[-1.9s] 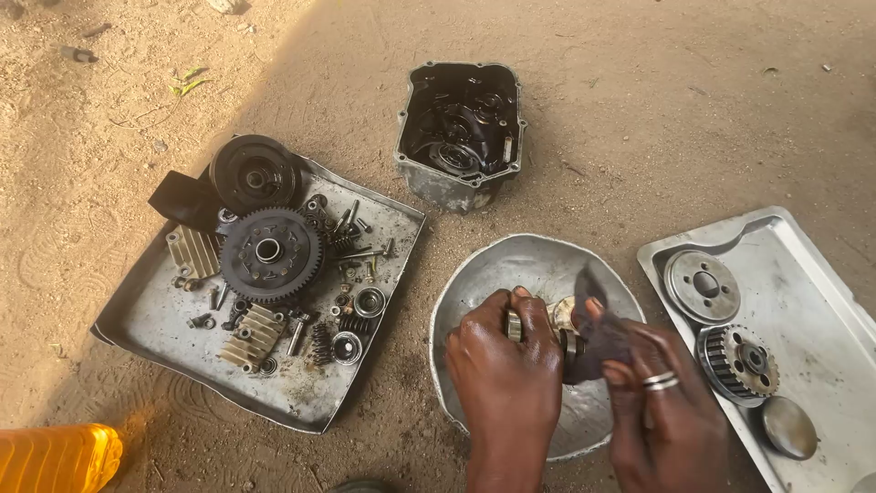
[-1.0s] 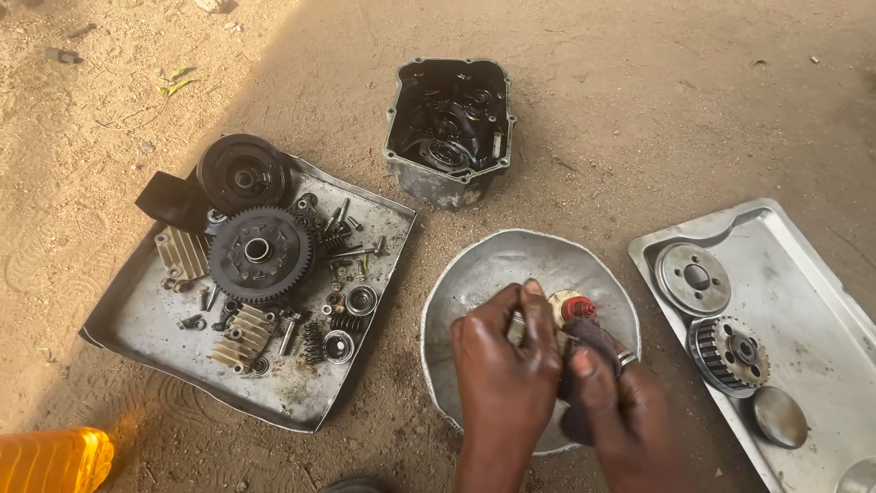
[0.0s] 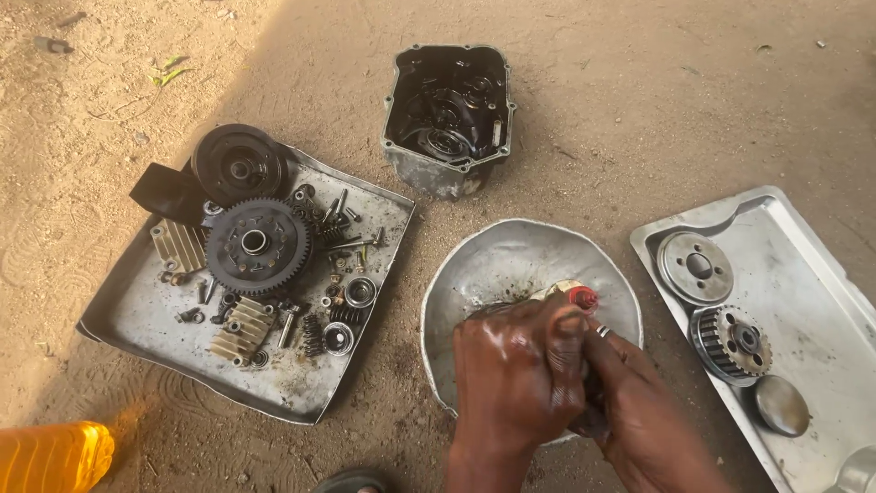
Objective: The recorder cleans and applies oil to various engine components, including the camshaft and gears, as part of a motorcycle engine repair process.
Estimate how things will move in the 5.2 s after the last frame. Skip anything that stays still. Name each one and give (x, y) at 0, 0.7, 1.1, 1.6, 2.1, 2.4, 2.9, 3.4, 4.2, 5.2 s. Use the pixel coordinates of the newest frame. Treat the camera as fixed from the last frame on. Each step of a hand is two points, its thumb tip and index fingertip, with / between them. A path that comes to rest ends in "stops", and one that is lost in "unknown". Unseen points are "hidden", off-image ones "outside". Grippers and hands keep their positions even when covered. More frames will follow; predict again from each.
steel camshaft with bearings: (580, 367) (580, 356) (577, 354) (518, 332) (506, 334) (529, 359) (547, 352) (554, 339) (531, 348) (519, 343)
dark cleaning rag: (593, 408) (586, 377) (614, 388) (516, 354) (520, 371) (531, 394) (558, 389) (607, 382) (546, 392) (548, 376)
left hand: (577, 310)/(568, 339) (536, 278)/(590, 270) (489, 284)/(575, 238) (494, 280)/(531, 248) (482, 307)/(518, 224) (560, 315)/(564, 236) (560, 279)/(560, 215) (521, 294)/(537, 197) (535, 288)/(546, 211) (495, 256)/(565, 241)
right hand: (593, 336)/(552, 335) (594, 366)/(577, 331) (586, 377)/(586, 370) (535, 400)/(524, 373) (572, 354)/(545, 324) (556, 383)/(565, 330) (578, 391)/(578, 347) (623, 399)/(631, 364) (577, 382)/(558, 328) (561, 393)/(562, 345)

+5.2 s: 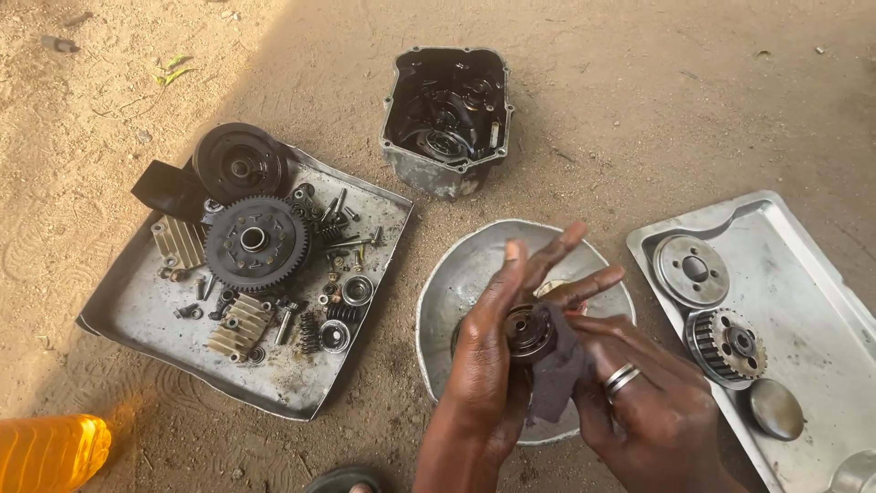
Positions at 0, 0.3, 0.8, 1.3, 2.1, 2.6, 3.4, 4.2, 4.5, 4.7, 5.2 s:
steel camshaft with bearings: (528, 333) (549, 327) (583, 317) (569, 320) (568, 331) (574, 341) (566, 341) (598, 343) (632, 349) (639, 340) (596, 333)
dark cleaning rag: (557, 367) (598, 357) (639, 317) (621, 312) (628, 351) (624, 341) (644, 331) (696, 350) (664, 340) (676, 299) (645, 328)
left hand: (509, 243)/(578, 232) (535, 270)/(558, 248) (564, 251)/(582, 317) (585, 272)/(578, 322) (566, 277)/(572, 301) (539, 267)/(551, 318) (521, 267)/(559, 282) (557, 264)/(565, 304) (610, 289)/(594, 299) (637, 321)/(604, 320) (585, 286)/(587, 322)
right hand: (569, 384)/(572, 336) (590, 371)/(590, 290) (676, 339)/(642, 285) (626, 326)/(600, 290) (637, 364)/(612, 314) (632, 362)/(625, 318) (653, 338)/(630, 297) (693, 326)/(645, 294) (670, 312)/(618, 286) (653, 336)/(621, 328) (648, 333)/(644, 308)

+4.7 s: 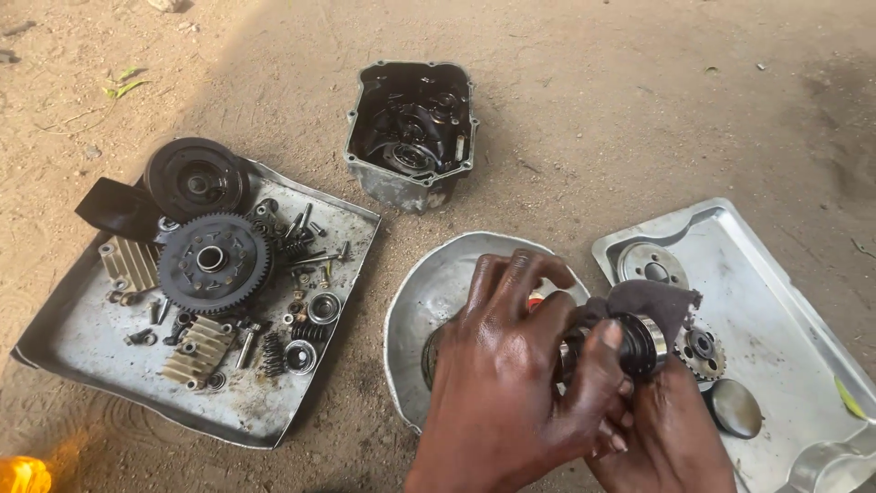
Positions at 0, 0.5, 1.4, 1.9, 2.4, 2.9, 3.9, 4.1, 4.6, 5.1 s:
steel camshaft with bearings: (613, 348) (569, 342) (457, 317) (487, 319) (494, 316) (507, 323) (488, 326) stops
dark cleaning rag: (649, 304) (618, 335) hidden hidden hidden hidden hidden hidden hidden hidden
oil squeeze bottle with red nozzle: (534, 303) (534, 303) (534, 303) (571, 326) (626, 398) (638, 456) hidden hidden hidden hidden
left hand: (606, 331)/(575, 330) (556, 297)/(561, 333) (405, 279)/(443, 286) (428, 273)/(474, 296) (459, 299)/(511, 316) (492, 314)/(518, 329) (463, 309)/(477, 301) (465, 304)/(472, 306) (483, 303)/(484, 298) (500, 285)/(489, 290)
right hand: (628, 342)/(598, 335) (621, 341)/(616, 316) (569, 369)/(605, 327) (545, 345)/(590, 298) (669, 401)/(591, 353) (665, 442)/(608, 378) outside/(602, 407) outside/(605, 409) outside/(603, 389) outside/(607, 374)

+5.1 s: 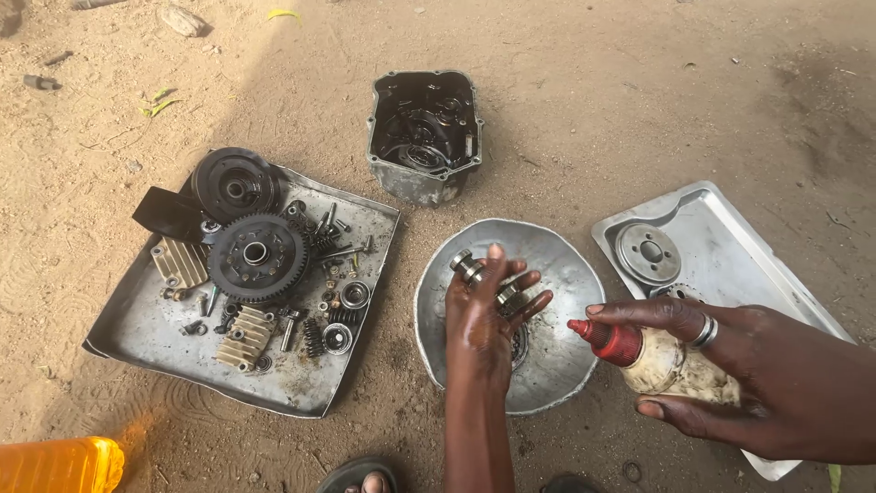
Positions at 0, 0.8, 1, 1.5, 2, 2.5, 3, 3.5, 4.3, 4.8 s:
steel camshaft with bearings: (489, 283) (540, 253) (534, 261) (521, 263) (498, 263) (524, 282) (525, 287) (520, 281) (521, 268) (523, 274)
oil squeeze bottle with red nozzle: (668, 364) (594, 332) (577, 331) (582, 341) (604, 380) (616, 333) (606, 341) (598, 329) (587, 353) (578, 371)
left hand: (500, 247)/(490, 257) (568, 274)/(543, 231) (551, 292)/(532, 239) (534, 292)/(512, 238) (504, 289)/(479, 239) (534, 297)/(548, 258) (532, 300)/(548, 267) (532, 294)/(539, 265) (529, 278)/(528, 257) (533, 289)/(526, 264)
right hand: (648, 416)/(593, 313) (577, 360)/(568, 264) (550, 353)/(558, 268) (557, 364)/(567, 264) (572, 400)/(572, 355) (587, 361)/(594, 303) (582, 372)/(602, 333) (568, 356)/(580, 294) (557, 379)/(556, 327) (546, 396)/(562, 380)

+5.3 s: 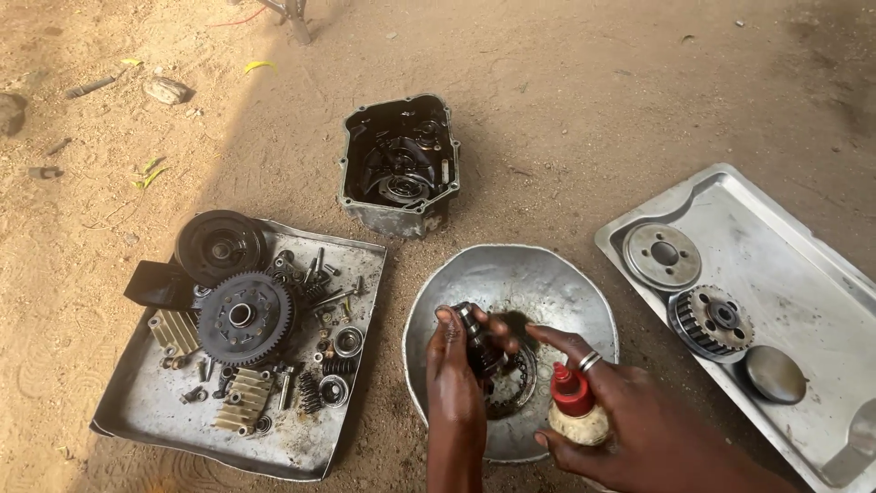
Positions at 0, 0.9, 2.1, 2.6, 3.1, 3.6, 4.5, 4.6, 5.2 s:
steel camshaft with bearings: (478, 341) (495, 343) (491, 329) (505, 341) (516, 359) (532, 379) (525, 381) (524, 379) (510, 343)
oil squeeze bottle with red nozzle: (576, 415) (585, 396) (601, 385) (602, 380) (611, 389) (598, 386) (589, 386) (585, 391) (630, 371)
left hand: (453, 316)/(483, 323) (521, 330)/(472, 289) (502, 317)/(483, 323) (535, 327)/(469, 287) (470, 319)/(508, 331) (507, 318)/(525, 349) (505, 319)/(516, 355) (506, 318)/(516, 356) (537, 328)/(500, 315)
right hand: (542, 444)/(536, 335) (554, 418)/(572, 333) (566, 406)/(611, 313) (571, 403)/(610, 307) (577, 408)/(584, 326) (638, 411)/(578, 361) (634, 403)/(570, 357) (636, 408)/(571, 369) (587, 396)/(608, 313)

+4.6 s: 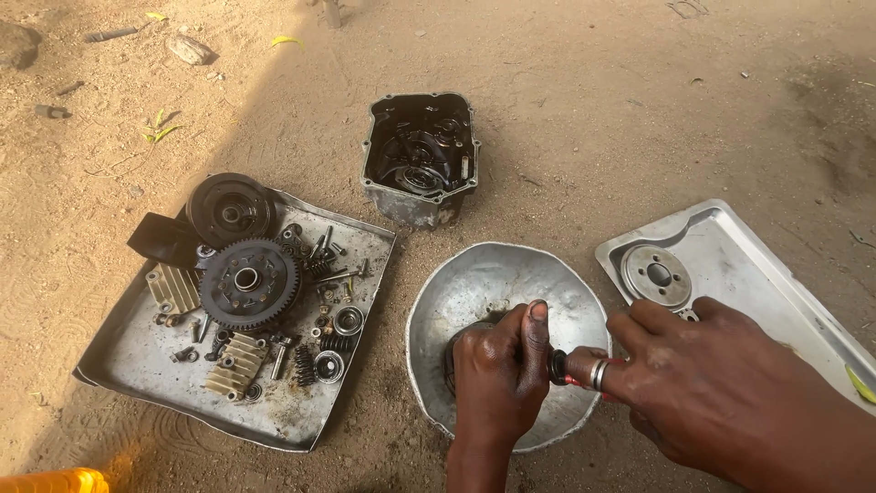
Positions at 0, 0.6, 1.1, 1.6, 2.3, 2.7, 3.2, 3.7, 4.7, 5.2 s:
steel camshaft with bearings: (552, 366) (534, 334) (513, 330) (488, 328) (519, 333) (525, 345) (573, 358) (552, 327) (528, 323) (556, 318)
oil squeeze bottle with red nozzle: (602, 388) (647, 373) (661, 377) (653, 380) (649, 364) (660, 340) (626, 344) (659, 339) (656, 340) (655, 331)
left hand: (542, 305)/(543, 344) (566, 320)/(523, 307) (464, 293)/(526, 314) (508, 300)/(500, 313) (498, 310)/(516, 320) (491, 307)/(535, 342) (532, 302)/(591, 361) (555, 293)/(578, 306) (588, 310)/(552, 319) (554, 317)/(556, 320)
right hand: (653, 407)/(588, 366) (603, 393)/(629, 317) (616, 396)/(647, 315) (609, 398)/(635, 317) (618, 385)/(633, 307) (630, 371)/(630, 273) (592, 369)/(603, 284) (619, 368)/(649, 274) (616, 364)/(646, 277) (649, 347)/(632, 285)

